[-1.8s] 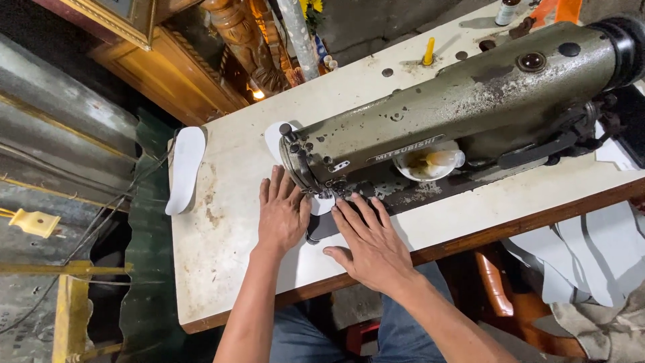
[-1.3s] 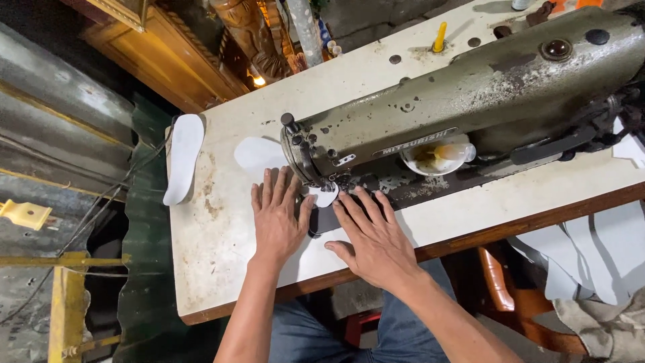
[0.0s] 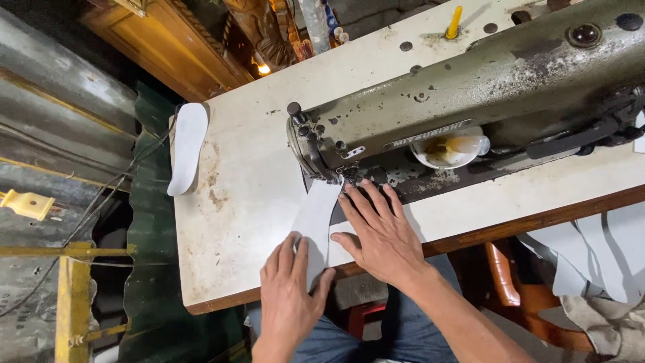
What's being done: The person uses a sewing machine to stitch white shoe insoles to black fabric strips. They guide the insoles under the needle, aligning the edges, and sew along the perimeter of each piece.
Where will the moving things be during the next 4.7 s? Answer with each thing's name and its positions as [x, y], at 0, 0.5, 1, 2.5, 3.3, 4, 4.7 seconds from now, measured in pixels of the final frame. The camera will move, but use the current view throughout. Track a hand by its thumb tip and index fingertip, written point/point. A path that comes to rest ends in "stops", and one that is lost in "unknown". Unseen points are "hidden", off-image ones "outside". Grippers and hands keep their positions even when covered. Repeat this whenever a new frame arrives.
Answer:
white shoe insole: [313, 227] [324, 236] [331, 225] [328, 199] [327, 188] [326, 184] [318, 173]
left hand: [331, 270]/[305, 237] [344, 304]/[327, 273] [349, 286]/[342, 268] [341, 253]/[330, 235] [332, 236]/[323, 200] [330, 219]/[320, 186] [334, 208]/[318, 184]
right hand: [334, 238]/[340, 196] [339, 230]/[338, 197] [348, 225]/[343, 202] [356, 225]/[348, 204] [351, 227]/[348, 204] stops

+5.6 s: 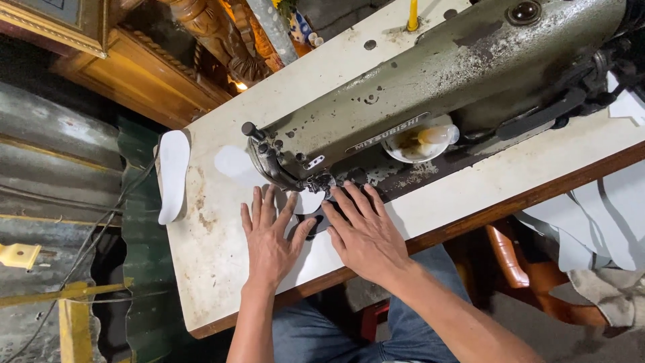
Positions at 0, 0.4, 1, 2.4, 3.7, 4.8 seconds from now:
white shoe insole: [266, 182] [261, 190] [270, 215] [303, 239] [308, 219] [309, 209]
left hand: [315, 219]/[297, 197] [316, 223]/[298, 199] [317, 235]/[290, 211] [323, 299]/[312, 269] [331, 281]/[309, 239] [338, 260]/[310, 215]

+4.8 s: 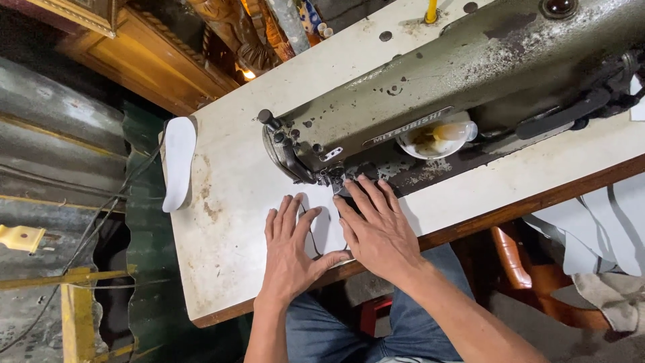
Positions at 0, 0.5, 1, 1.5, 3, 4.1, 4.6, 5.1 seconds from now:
white shoe insole: [319, 202] [317, 197] [316, 196] [319, 195] [300, 155] [269, 184] [285, 204] [315, 232]
left hand: [347, 255]/[320, 208] [350, 247]/[318, 201] [351, 240]/[316, 195] [349, 232]/[311, 188] [338, 206]/[305, 163] [324, 211]/[304, 191] [328, 225]/[308, 198] [330, 239]/[316, 215]

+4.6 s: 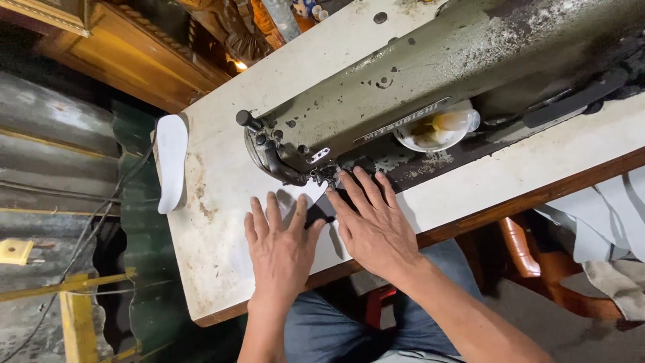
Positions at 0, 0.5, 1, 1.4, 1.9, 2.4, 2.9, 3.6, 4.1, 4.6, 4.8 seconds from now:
white shoe insole: [277, 205] [309, 232] [332, 230] [329, 223] [325, 214] [320, 206] [316, 202] [314, 198] [313, 195] stops
left hand: [323, 224]/[302, 197] [324, 240]/[310, 215] [359, 289]/[340, 262] [361, 283]/[341, 257] [354, 272]/[337, 247] [344, 263]/[330, 239] [335, 254]/[323, 230] [325, 240]/[316, 216] [320, 230]/[312, 207] [316, 221]/[300, 194] [314, 218]/[300, 191]
right hand: [341, 217]/[329, 190] [341, 220]/[331, 190] [353, 219]/[334, 195] [354, 218]/[332, 196] [356, 217]/[334, 197] [352, 215]/[335, 196] [352, 215]/[336, 196] [349, 217]/[335, 196] [340, 222]/[334, 196] [333, 233]/[332, 195] [332, 234]/[330, 195]

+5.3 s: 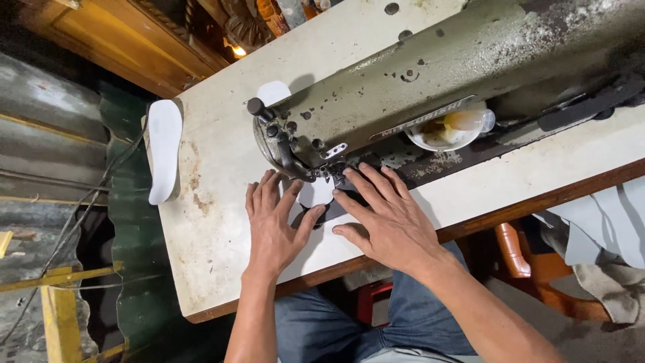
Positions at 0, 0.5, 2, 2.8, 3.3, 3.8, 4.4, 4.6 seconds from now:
white shoe insole: [306, 178] [281, 157] [291, 217] [315, 221] [314, 215] [313, 205] [312, 198] [311, 195]
left hand: [320, 208]/[303, 183] [326, 210]/[304, 183] [325, 233]/[313, 206] [332, 298]/[323, 278] [331, 287]/[320, 273] [335, 277]/[322, 263] [335, 265]/[320, 246] [334, 260]/[321, 239]
right hand: [337, 232]/[333, 190] [337, 232]/[335, 197] [408, 288]/[399, 257] [354, 220]/[345, 201] [346, 218]/[337, 201] [345, 222]/[337, 198] [344, 225]/[338, 205] [344, 226]/[337, 206]

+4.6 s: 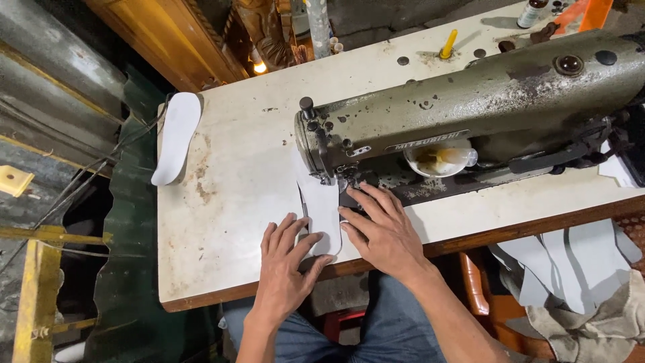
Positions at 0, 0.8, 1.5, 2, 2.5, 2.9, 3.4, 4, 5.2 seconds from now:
white shoe insole: [319, 196] [319, 188] [319, 186] [316, 182] [313, 176] [310, 166] [308, 160] [302, 152] [288, 205]
left hand: [330, 258]/[321, 237] [330, 246]/[321, 225] [331, 234]/[318, 207] [334, 227]/[315, 184] [334, 218]/[312, 182] [331, 212]/[310, 184] [333, 204]/[311, 183] [330, 199]/[308, 165] [328, 245]/[303, 207]
right hand: [344, 227]/[339, 209] [346, 226]/[341, 213] [346, 226]/[340, 215] [346, 225]/[342, 216] [345, 224]/[342, 213] [344, 226]/[341, 210] [336, 231]/[339, 205] [333, 232]/[337, 201] [335, 233]/[336, 194]

